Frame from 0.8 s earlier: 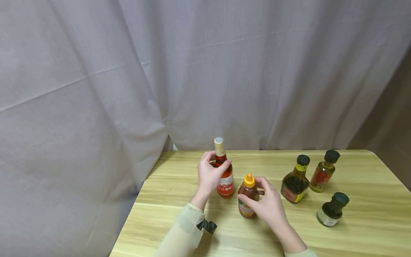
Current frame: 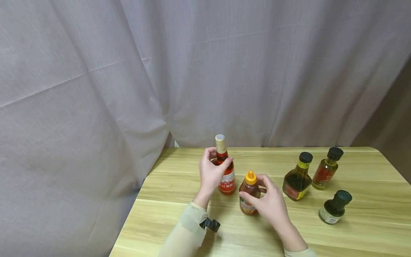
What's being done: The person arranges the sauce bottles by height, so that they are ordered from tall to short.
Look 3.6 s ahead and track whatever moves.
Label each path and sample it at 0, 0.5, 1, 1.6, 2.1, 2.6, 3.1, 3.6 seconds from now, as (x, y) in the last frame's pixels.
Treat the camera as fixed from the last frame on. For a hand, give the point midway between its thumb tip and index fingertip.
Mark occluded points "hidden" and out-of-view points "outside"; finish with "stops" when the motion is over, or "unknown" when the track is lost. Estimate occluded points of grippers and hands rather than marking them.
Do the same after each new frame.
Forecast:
tall red vinegar bottle with cream cap: (225, 169) (225, 169) (225, 169) (223, 169) (215, 166) (196, 163) (184, 157) (182, 158)
left hand: (233, 153) (232, 153) (232, 152) (229, 151) (221, 148) (202, 144) (188, 140) (186, 140)

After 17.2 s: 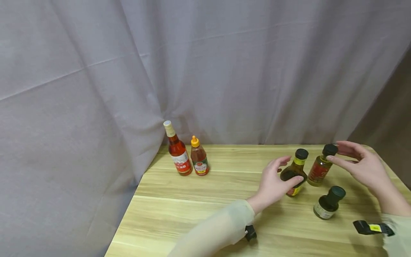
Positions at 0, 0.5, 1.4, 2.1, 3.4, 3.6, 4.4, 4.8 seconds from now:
dark square bottle with yellow label: (294, 174) (296, 173) (296, 173) (297, 173) (290, 171) (283, 168) (230, 163) (222, 162)
left hand: (302, 166) (309, 162) (307, 162) (308, 162) (301, 159) (295, 157) (239, 152) (230, 151)
right hand: (337, 149) (332, 154) (330, 160) stops

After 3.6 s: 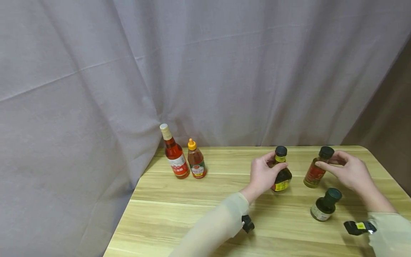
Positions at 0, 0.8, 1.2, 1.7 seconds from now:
dark square bottle with yellow label: (280, 171) (227, 166) (219, 165) (214, 162)
left hand: (292, 159) (236, 154) (227, 153) (222, 149)

